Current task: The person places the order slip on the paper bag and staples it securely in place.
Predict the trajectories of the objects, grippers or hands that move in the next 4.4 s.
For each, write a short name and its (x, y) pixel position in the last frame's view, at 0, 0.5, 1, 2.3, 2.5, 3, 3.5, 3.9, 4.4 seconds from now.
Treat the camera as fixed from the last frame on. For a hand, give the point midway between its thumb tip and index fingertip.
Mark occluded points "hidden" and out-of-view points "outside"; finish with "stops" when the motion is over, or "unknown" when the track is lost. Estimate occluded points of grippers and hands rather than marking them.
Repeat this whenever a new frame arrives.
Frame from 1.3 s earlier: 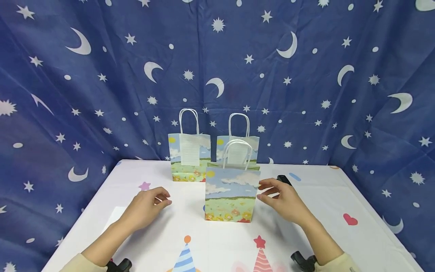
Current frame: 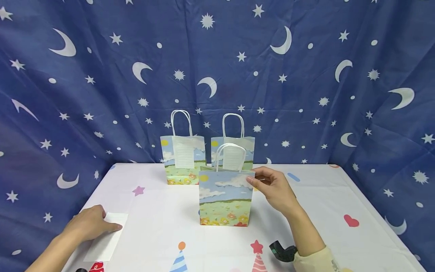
white paper order slip: (106, 236) (105, 233) (123, 216) (208, 190) (214, 189) (222, 188) (220, 186) stops
left hand: (112, 223) (110, 218) (126, 204) (203, 180) (209, 176) (217, 177) (217, 178) (218, 181) (204, 185)
right hand: (247, 178) (247, 178) (247, 178) (246, 180) (246, 180) (244, 180) (242, 178) (243, 179) (273, 164)

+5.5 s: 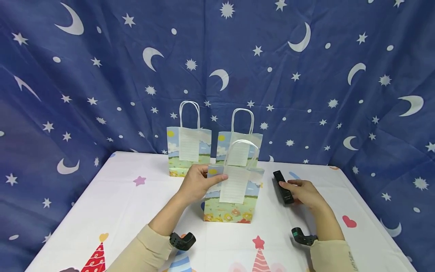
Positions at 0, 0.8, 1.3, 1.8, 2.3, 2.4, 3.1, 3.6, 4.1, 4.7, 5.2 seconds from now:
landscape-print paper bag with white handles: (232, 194) (233, 194) (235, 198) (235, 199) (237, 201) (237, 201) (241, 203) (241, 202) (238, 203) stops
white paper order slip: (235, 184) (235, 185) (237, 187) (237, 190) (239, 193) stops
black stapler: (283, 187) (295, 163) (268, 172) (260, 174) (259, 169) (257, 171) (254, 174) (253, 174) (249, 176) stops
left hand: (214, 180) (215, 180) (219, 183) (224, 187) (223, 188) (227, 189) (236, 186) (235, 184) (242, 186) stops
right hand: (282, 181) (287, 165) (260, 175) (253, 176) (263, 170) (262, 170) (250, 179) (249, 180) (244, 182) stops

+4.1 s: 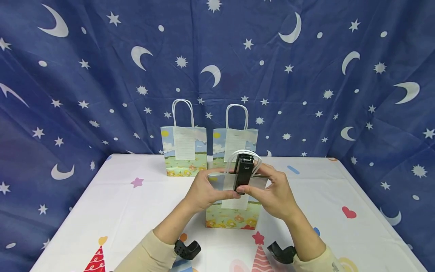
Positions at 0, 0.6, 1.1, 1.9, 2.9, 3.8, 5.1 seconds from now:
landscape-print paper bag with white handles: (234, 200) (234, 200) (233, 200) (233, 202) (233, 198) (232, 198) (224, 191)
white paper order slip: (235, 193) (235, 193) (235, 193) (235, 195) (234, 190) (235, 188) (225, 182)
black stapler: (243, 173) (243, 173) (243, 172) (244, 168) (244, 178) (268, 165) (298, 167)
left hand: (237, 183) (237, 184) (236, 183) (239, 182) (232, 174) (231, 173) (218, 165)
right hand: (239, 179) (238, 178) (239, 176) (240, 174) (240, 183) (267, 166) (295, 160)

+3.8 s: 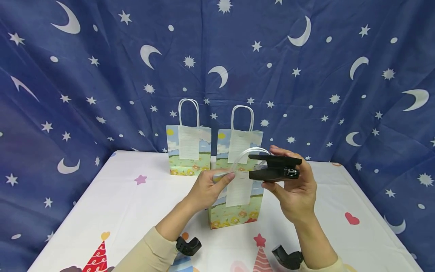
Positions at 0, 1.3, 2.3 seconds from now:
landscape-print paper bag with white handles: (236, 199) (228, 192) (228, 191)
white paper order slip: (239, 189) (229, 182) (229, 182)
black stapler: (275, 168) (302, 171) (294, 188)
left hand: (235, 174) (223, 166) (226, 171)
right hand: (274, 169) (299, 163) (294, 183)

